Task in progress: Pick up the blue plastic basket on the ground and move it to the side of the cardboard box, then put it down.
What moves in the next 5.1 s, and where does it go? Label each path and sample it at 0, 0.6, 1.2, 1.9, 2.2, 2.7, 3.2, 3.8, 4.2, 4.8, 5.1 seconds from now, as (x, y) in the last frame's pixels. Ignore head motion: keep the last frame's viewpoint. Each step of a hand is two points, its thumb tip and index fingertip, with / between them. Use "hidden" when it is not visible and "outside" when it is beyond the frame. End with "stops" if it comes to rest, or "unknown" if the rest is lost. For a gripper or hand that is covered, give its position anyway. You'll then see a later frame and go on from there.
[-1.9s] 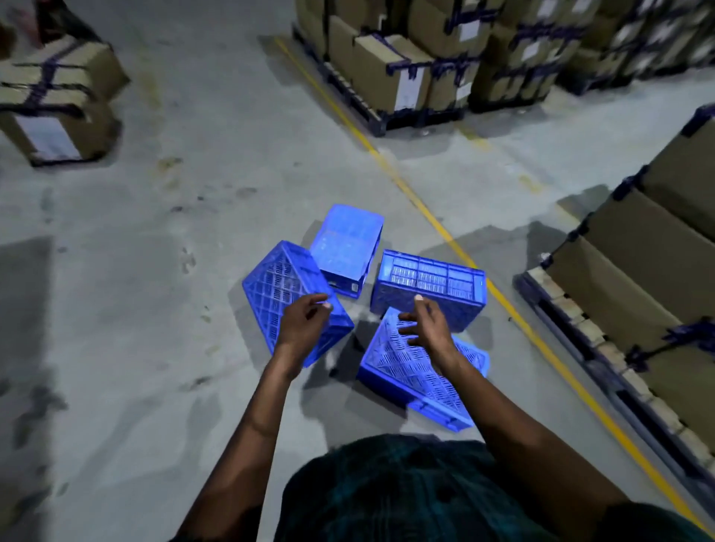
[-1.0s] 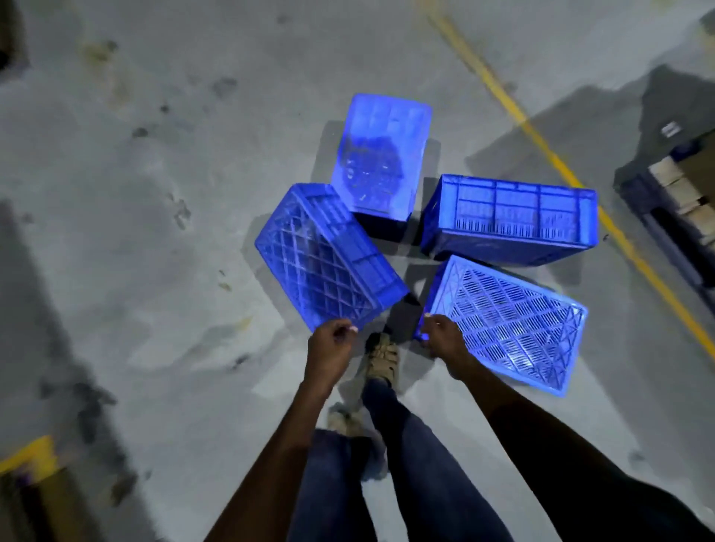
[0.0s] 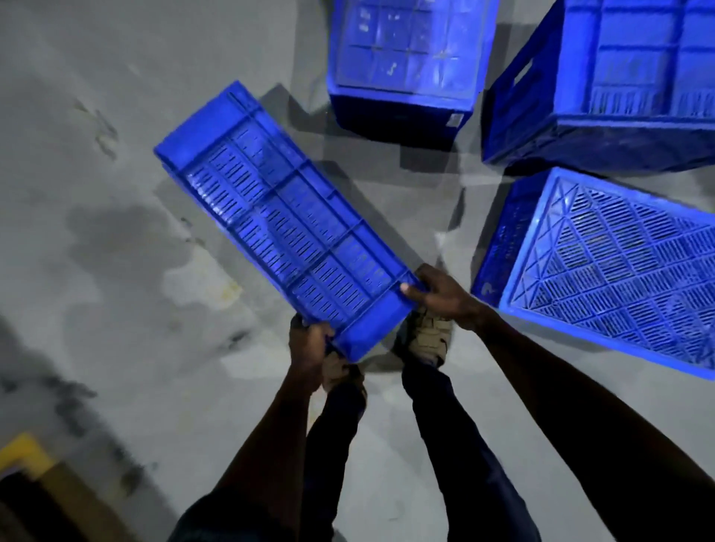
blue perforated plastic basket: (288, 224) (254, 253) (278, 251) (323, 264) (348, 260) (353, 260) (336, 280) (246, 390) (230, 505) outside outside
left hand: (328, 336)/(319, 319) (275, 226)/(241, 272) (316, 303)/(301, 324) (295, 330)/(263, 335) (272, 295)/(244, 289) (266, 282)/(233, 287) (228, 300)/(208, 314) outside outside unknown
right hand: (400, 287)/(414, 294) (361, 271)/(373, 265) (355, 278)/(383, 228) (413, 227)/(424, 231) (439, 221)/(451, 233) (443, 218)/(452, 229) (443, 220)/(456, 231) (503, 226)/(525, 253) unknown

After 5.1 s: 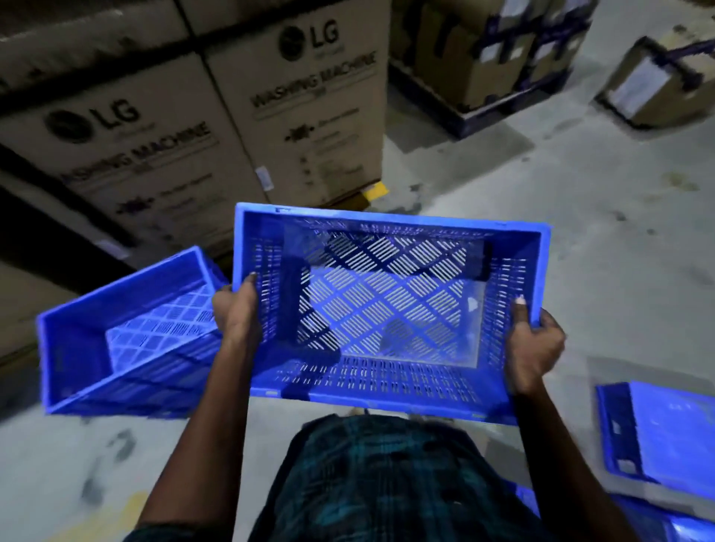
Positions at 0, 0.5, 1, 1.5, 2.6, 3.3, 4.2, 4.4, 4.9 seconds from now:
blue perforated plastic basket: (388, 313) (277, 329) (113, 360) (11, 367) (9, 318) (19, 321) (34, 305) (35, 299) (46, 303)
left hand: (252, 270)/(252, 286) (119, 359)/(121, 374) outside outside outside outside outside outside outside
right hand: (525, 300)/(525, 312) (393, 256)/(398, 274) (239, 256)/(252, 268) (153, 273)/(171, 280) (129, 271)/(147, 271) (150, 289)/(159, 289) (162, 294)/(172, 289) (168, 285)/(171, 282) (183, 295)/(191, 288)

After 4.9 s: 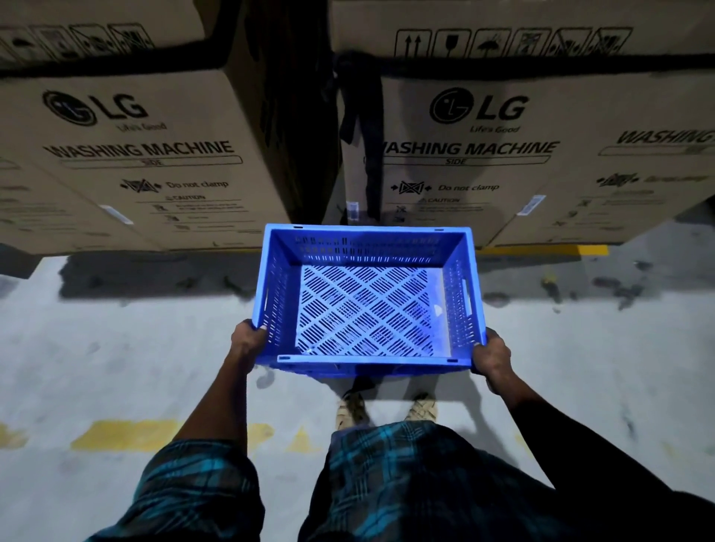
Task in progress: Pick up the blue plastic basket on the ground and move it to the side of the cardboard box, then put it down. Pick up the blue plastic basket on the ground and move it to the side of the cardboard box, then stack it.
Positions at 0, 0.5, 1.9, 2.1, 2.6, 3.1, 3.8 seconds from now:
blue perforated plastic basket: (368, 300) (371, 298) (369, 301) (369, 302) (366, 297) (366, 325) (366, 325)
left hand: (265, 331)/(263, 332) (266, 330)/(266, 333) (265, 341)/(266, 331) (266, 342)/(265, 335) (295, 344)/(274, 330) (472, 437)/(471, 404) outside
right hand: (479, 349)/(475, 334) (478, 346)/(476, 331) (473, 356)/(492, 352) (471, 362)/(490, 356) (454, 396)/(486, 392) (555, 539)/(587, 532) outside

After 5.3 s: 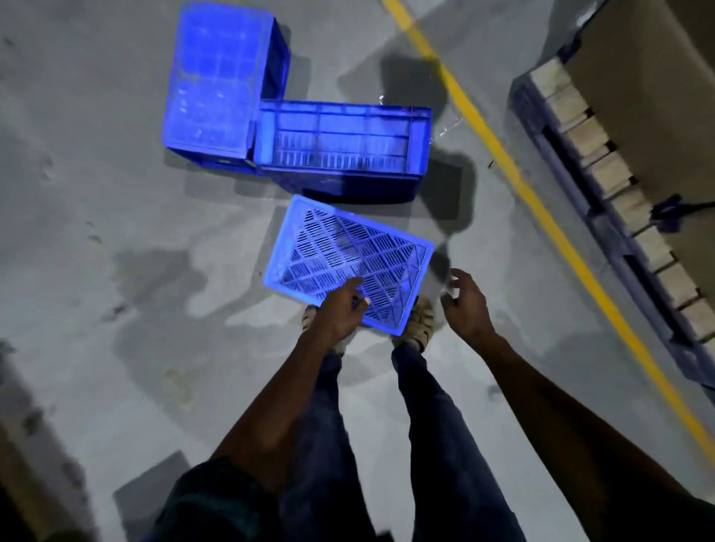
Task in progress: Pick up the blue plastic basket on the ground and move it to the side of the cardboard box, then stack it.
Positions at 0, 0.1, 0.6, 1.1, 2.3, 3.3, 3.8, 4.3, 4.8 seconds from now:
blue perforated plastic basket with barcode label: (349, 265) (349, 265) (348, 262) (337, 267) (278, 235) (300, 297) (268, 271) (213, 292) (151, 419)
left hand: (369, 302)/(362, 284) (374, 290)/(369, 274) (367, 277)/(366, 259) (384, 302)/(369, 278) (217, 238)/(210, 235) (204, 325)/(170, 329) (118, 317)/(97, 327) (10, 366)/(35, 369) outside
right hand: (445, 301)/(453, 280) (440, 291)/(448, 274) (415, 264)/(418, 268) (399, 276)/(402, 275) (293, 284)/(286, 265) (290, 283)/(331, 297) (314, 301)/(324, 372) (204, 314)/(265, 372) (75, 414)/(151, 385)

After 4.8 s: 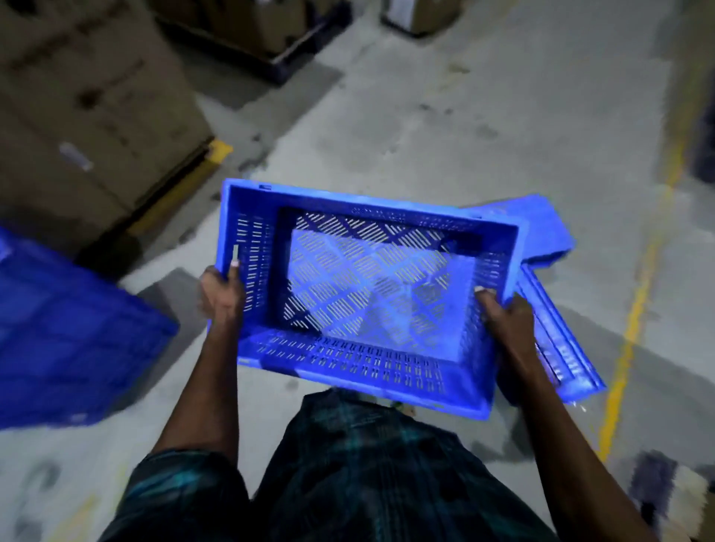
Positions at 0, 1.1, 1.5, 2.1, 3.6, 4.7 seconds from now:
blue perforated plastic basket with barcode label: (369, 296) outside outside outside outside outside
left hand: (232, 259)/(230, 281) outside outside outside outside outside
right hand: (483, 288)/(481, 308) (52, 255)/(60, 261) outside outside outside outside

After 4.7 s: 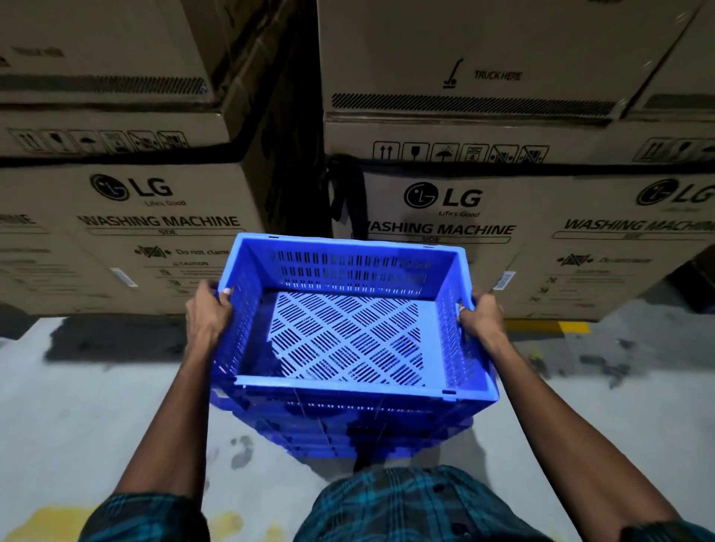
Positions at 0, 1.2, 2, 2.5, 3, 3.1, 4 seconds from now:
blue perforated plastic basket with barcode label: (352, 322) (360, 323) (356, 331) (355, 334) (347, 334) (350, 332) (339, 346)
left hand: (226, 291)/(219, 290) (234, 298)/(227, 294) (240, 316)/(228, 309) (246, 329)/(221, 301) (346, 399)/(341, 350) (341, 394)/(341, 346) (423, 452)/(424, 409)
right hand: (466, 311)/(460, 303) (472, 315)/(465, 300) (485, 364)/(494, 328) (489, 370)/(500, 342) (432, 398)/(433, 379) (429, 394)/(426, 375) (507, 485)/(519, 447)

